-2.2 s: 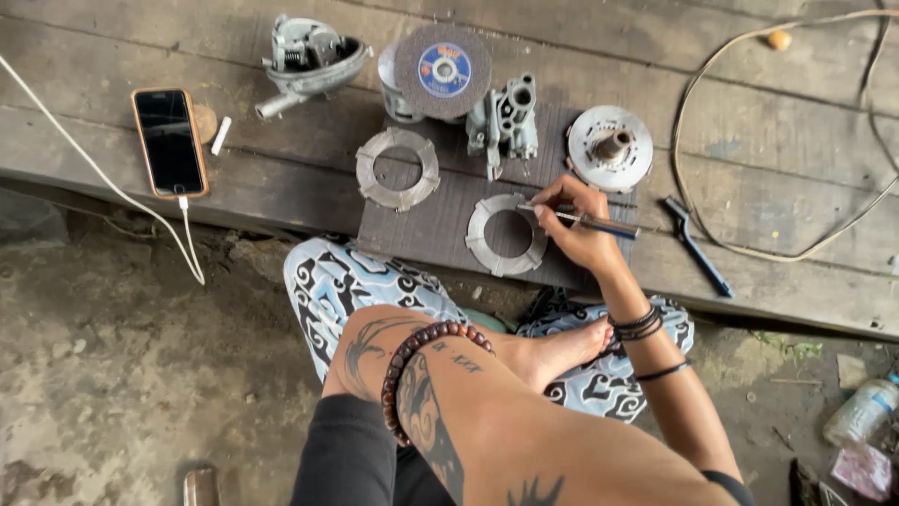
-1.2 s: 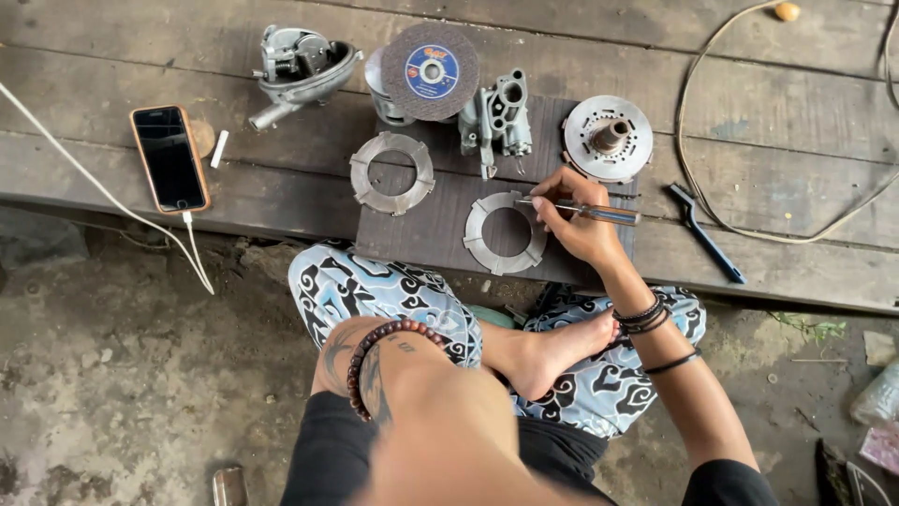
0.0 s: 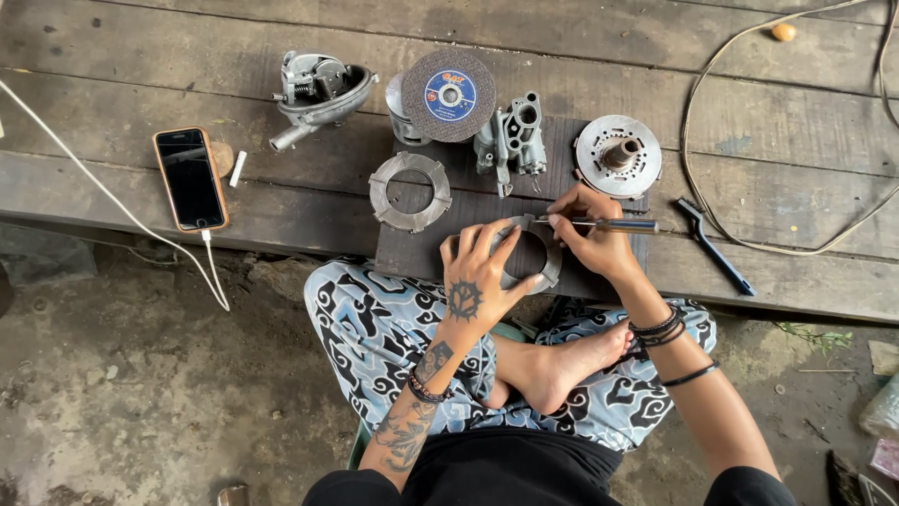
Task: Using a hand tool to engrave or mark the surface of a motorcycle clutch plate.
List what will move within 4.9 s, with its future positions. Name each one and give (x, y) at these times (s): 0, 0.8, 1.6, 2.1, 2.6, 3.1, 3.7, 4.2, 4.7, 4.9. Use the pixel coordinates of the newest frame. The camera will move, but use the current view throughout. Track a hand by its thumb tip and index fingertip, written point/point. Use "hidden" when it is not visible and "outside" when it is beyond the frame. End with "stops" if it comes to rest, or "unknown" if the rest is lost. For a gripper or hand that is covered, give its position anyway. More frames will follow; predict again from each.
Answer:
left hand: (537, 273)/(518, 232) (535, 271)/(517, 232) (535, 272)/(517, 232) (326, 233)/(309, 215) (220, 238)/(194, 230) (232, 235)/(201, 226) (228, 237)/(200, 227) (219, 180)/(139, 179) (216, 155)/(134, 149) (215, 150)/(135, 149)

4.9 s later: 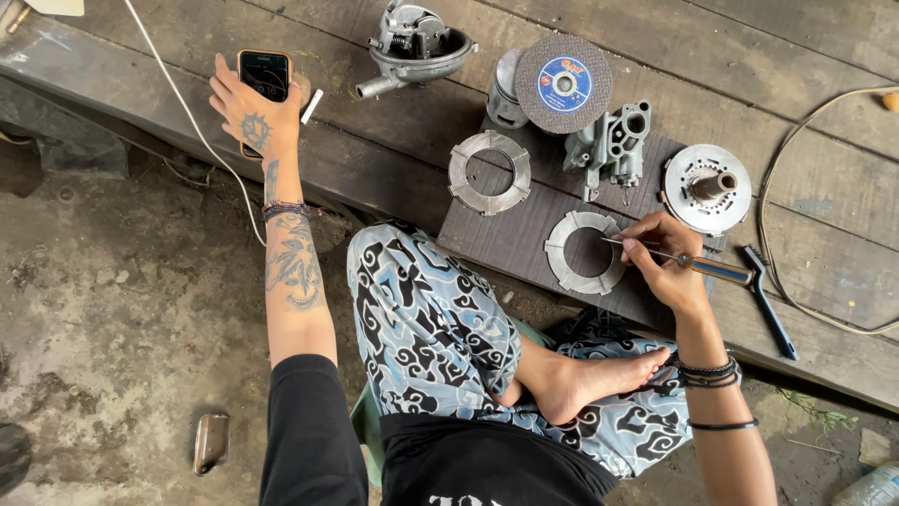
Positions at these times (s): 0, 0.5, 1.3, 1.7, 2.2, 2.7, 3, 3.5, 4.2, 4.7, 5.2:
left hand: (291, 80)/(217, 59) (293, 77)/(209, 60) (604, 298)/(603, 286) (610, 302)/(609, 274) (605, 279)/(597, 235) stops
right hand: (625, 237)/(627, 238) (624, 238)/(626, 238) (641, 228)/(641, 224) (640, 233)/(637, 227) (638, 239)/(633, 236) (640, 238)/(636, 236) (642, 236)/(636, 236) (640, 239)/(635, 240) (637, 240)/(633, 240) (638, 238)/(634, 235) (643, 232)/(639, 226)

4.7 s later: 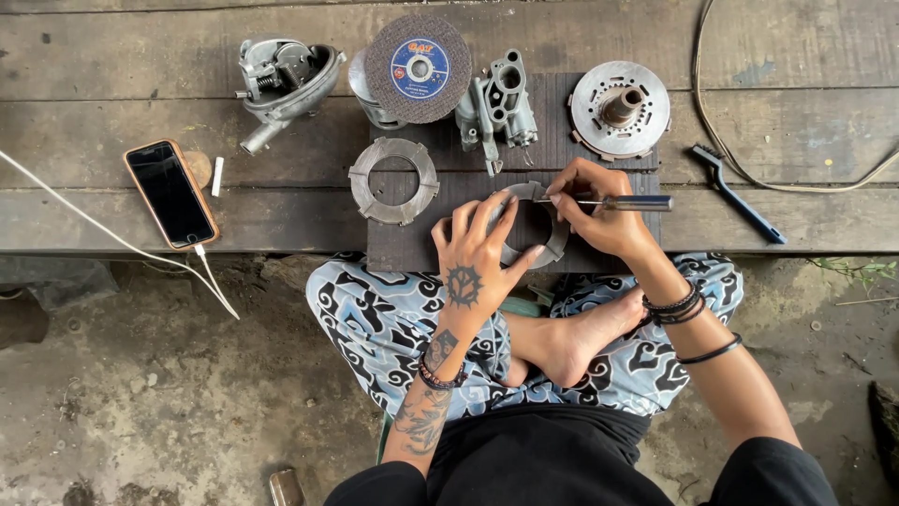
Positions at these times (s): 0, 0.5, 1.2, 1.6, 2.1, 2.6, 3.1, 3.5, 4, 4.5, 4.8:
grey ring-shaped clutch plate: (527, 225) (527, 225) (527, 225) (527, 225) (527, 225) (527, 225) (527, 225) (525, 233) (513, 251) (511, 213) (523, 237)
dark-handled screwdriver: (604, 202) (609, 195) (604, 209) (602, 211) (602, 211) (602, 209) (639, 188) (648, 190) (625, 211) stops
left hand: (540, 243)/(515, 204) (539, 244)/(516, 204) (540, 245)/(517, 206) (541, 245)/(517, 206) (541, 244)/(517, 207) (542, 250)/(519, 211) (535, 290)/(527, 279) (521, 274)/(527, 279) (509, 287)/(512, 307) (490, 251)/(496, 261) (487, 250)/(492, 246)
right hand: (557, 191)/(550, 190) (560, 183)/(553, 179) (558, 190)/(551, 188) (558, 194)/(555, 192) (559, 192)/(556, 191) (564, 190)/(560, 189) (592, 156)/(595, 152) (601, 155)/(607, 152) (594, 163)/(595, 162) stops

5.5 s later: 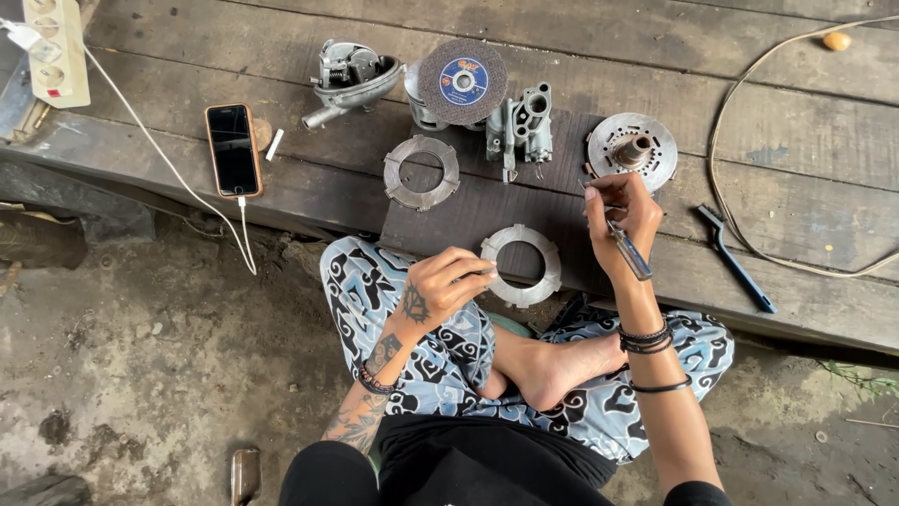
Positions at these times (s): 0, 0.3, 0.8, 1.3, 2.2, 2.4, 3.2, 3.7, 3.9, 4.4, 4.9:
grey ring-shaped clutch plate: (520, 264) (520, 264) (524, 250) (528, 241) (521, 226) (522, 229) (523, 243) stops
dark-handled screwdriver: (615, 232) (617, 234) (622, 227) (611, 238) (587, 223) (587, 220) (582, 223) (582, 237) (587, 240) (584, 249) (581, 239)
left hand: (491, 269)/(493, 273) (489, 273)/(486, 272) (483, 263)/(489, 231) (525, 270)/(508, 206) (535, 262)/(512, 187) (530, 265)/(513, 183) (529, 281)/(523, 200) stops
right hand: (594, 187)/(595, 185) (594, 188)/(595, 186) (597, 184)/(591, 200) (581, 190)/(588, 194) (563, 196)/(555, 176) (558, 199)/(550, 186) (540, 212)/(537, 210) (546, 219)/(551, 209) (554, 216)/(551, 207) (555, 222)/(554, 217) (549, 216)/(548, 209)

